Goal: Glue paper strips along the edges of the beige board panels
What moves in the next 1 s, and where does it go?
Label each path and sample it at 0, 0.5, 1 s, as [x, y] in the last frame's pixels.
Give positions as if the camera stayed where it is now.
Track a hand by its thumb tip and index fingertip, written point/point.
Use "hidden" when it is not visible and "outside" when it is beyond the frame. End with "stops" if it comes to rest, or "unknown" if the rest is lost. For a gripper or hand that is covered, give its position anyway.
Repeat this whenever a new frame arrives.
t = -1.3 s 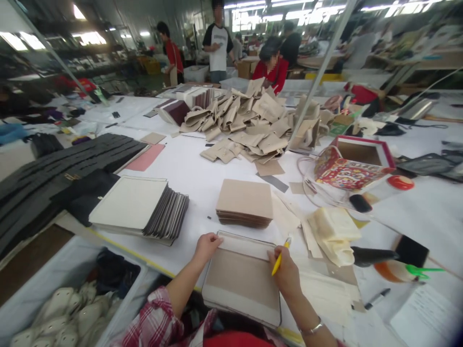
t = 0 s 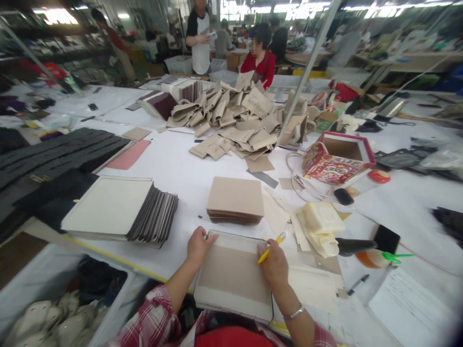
yellow glue brush: [268, 252] [265, 265] hidden
cream board panel: [109, 204] [109, 204] [112, 248]
left hand: [212, 235]/[205, 236] [176, 243]/[168, 226] [139, 268]/[148, 258]
right hand: [262, 247]/[266, 242] [253, 260]/[255, 248] unknown

